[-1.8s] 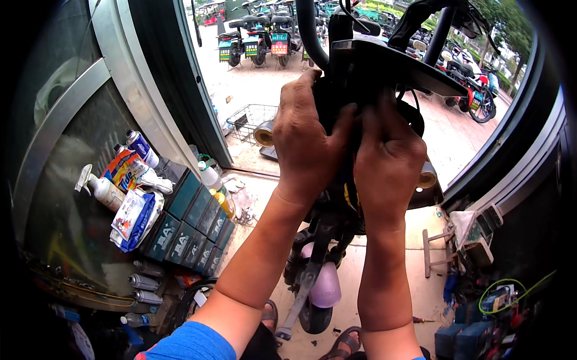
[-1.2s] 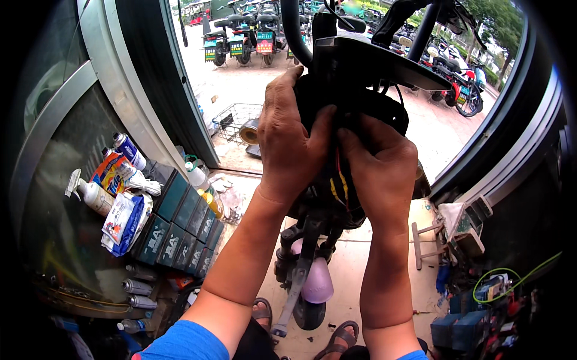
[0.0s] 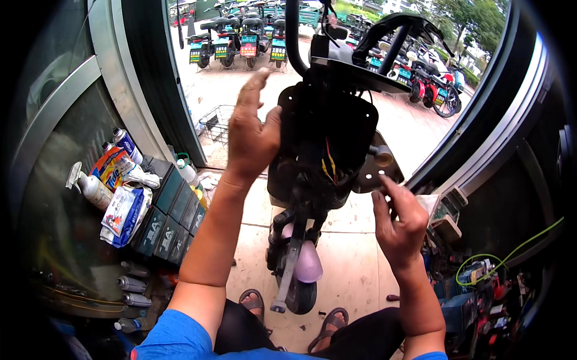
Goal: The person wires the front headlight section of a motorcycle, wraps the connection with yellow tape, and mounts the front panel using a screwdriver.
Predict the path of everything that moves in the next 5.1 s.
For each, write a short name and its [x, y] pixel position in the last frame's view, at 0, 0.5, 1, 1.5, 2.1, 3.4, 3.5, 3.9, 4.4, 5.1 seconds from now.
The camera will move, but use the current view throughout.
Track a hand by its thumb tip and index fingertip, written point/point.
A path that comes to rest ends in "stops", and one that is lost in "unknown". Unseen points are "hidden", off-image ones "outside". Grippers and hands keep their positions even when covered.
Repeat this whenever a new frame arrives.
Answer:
left hand: [275, 107]/[266, 70] [301, 206]/[310, 185] [297, 299]/[302, 289] [303, 300]/[310, 291] [306, 305]/[310, 300] [341, 305]/[339, 295] [345, 297]/[338, 293] [303, 321]/[296, 315] unknown
right hand: [378, 194]/[384, 176] [387, 217]/[391, 203] [326, 118]/[327, 105] [331, 140]/[328, 139] [407, 46]/[404, 50] unknown

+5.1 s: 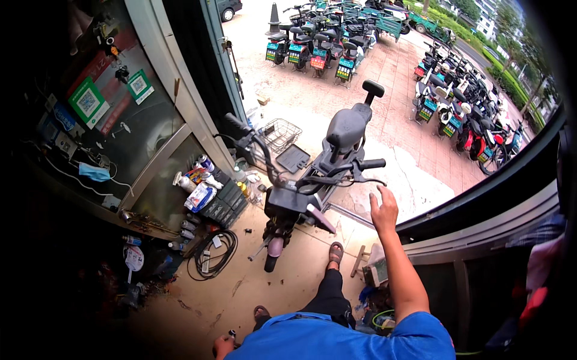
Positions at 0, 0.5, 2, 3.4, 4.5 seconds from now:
black electric scooter: [311, 180] [332, 166] [316, 178] [302, 216] [280, 248]
left hand: [233, 336]/[233, 338] [327, 242]/[325, 237] [373, 215]/[372, 220] [367, 273]/[363, 279] [325, 320]/[321, 326]
right hand: [370, 200]/[377, 191] [366, 179]/[372, 184] [358, 121]/[355, 132] [355, 144]/[352, 152] [335, 168]/[334, 172]

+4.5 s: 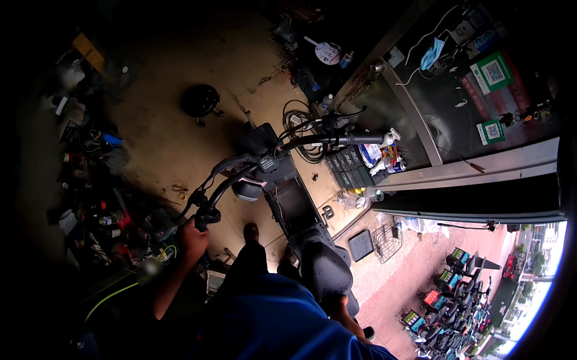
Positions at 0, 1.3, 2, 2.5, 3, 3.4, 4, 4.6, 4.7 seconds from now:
black electric scooter: [290, 205] [263, 137] [257, 118] [261, 110] stops
left hand: [205, 229]/[201, 221] [191, 73]/[187, 69] [170, 77]/[177, 82] [136, 84]/[142, 83] [130, 53]/[131, 58] [136, 44]/[133, 47] [181, 81]/[182, 84] [208, 74]/[212, 76] [210, 73]/[213, 74]
right hand: [340, 290]/[336, 287] [321, 189]/[322, 197] [180, 145]/[180, 147] [155, 129]/[155, 131] [125, 106]/[127, 105] [145, 88]/[145, 89] [205, 111]/[217, 113] [182, 108]/[185, 109] [186, 106]/[189, 108]

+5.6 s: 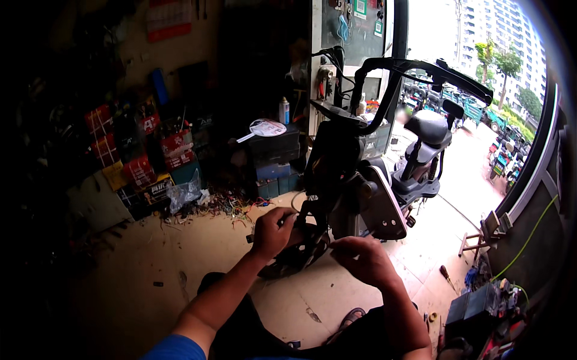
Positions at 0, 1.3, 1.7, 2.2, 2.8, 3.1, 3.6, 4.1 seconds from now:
left hand: [294, 216]/[294, 213] [353, 108]/[355, 102] [350, 112]/[353, 100] [344, 109]/[348, 105] [349, 105]/[353, 99] [346, 105]/[348, 103] [352, 106]/[353, 103] [350, 106]/[356, 106]
right hand: [337, 256]/[334, 247] [377, 80]/[374, 79] [347, 86]/[345, 83] [359, 100]/[359, 94] [360, 99]/[355, 91] [360, 94]/[356, 88] [407, 105]/[405, 100] [411, 97]/[406, 89]

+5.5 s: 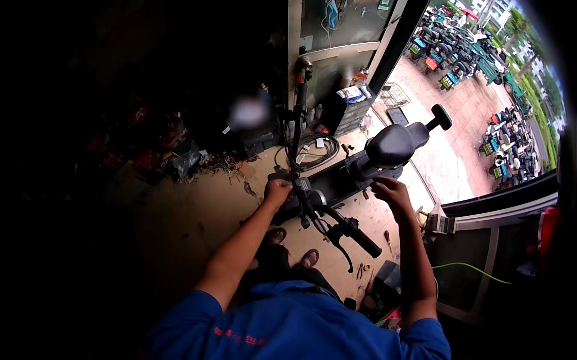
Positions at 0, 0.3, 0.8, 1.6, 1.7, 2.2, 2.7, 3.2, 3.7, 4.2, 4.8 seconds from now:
left hand: [289, 187]/[289, 187] [288, 180]/[286, 173] [286, 180]/[288, 175] [280, 181]/[284, 177] [280, 179]/[283, 175] [277, 178]/[281, 174] [281, 182]/[284, 179] [283, 187]/[288, 184] [280, 181]/[286, 178] [291, 192]/[289, 203] [291, 196]/[297, 203]
right hand: [377, 184]/[374, 180] [312, 184]/[311, 179] [308, 189]/[306, 183] [301, 174]/[301, 174] [303, 172]/[302, 172] [304, 175]/[304, 177] [297, 181]/[294, 178] [293, 180]/[291, 179] [307, 179]/[304, 175] [307, 195]/[307, 203] [301, 192]/[301, 200]

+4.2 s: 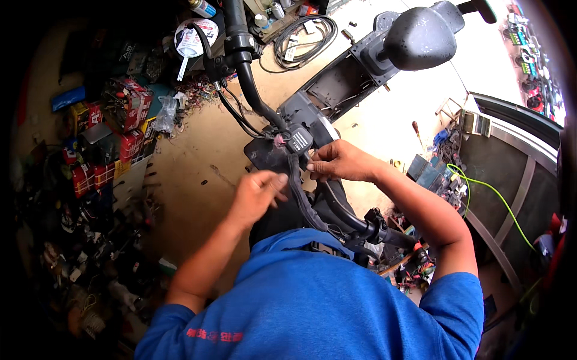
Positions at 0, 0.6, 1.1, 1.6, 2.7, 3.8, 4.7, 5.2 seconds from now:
left hand: [283, 175]/[286, 183] [286, 170]/[297, 173] [283, 157]/[288, 147] [280, 149]/[282, 146] [280, 144]/[279, 141] [285, 151]/[286, 150] [288, 175]/[287, 174] [288, 173]/[288, 173]
right hand: [309, 167]/[311, 174] [299, 156]/[302, 169] [294, 152]/[300, 160] [288, 143]/[297, 139] [284, 140]/[288, 143] [295, 153]/[298, 148] [289, 145]/[302, 152] [297, 160]/[307, 150]

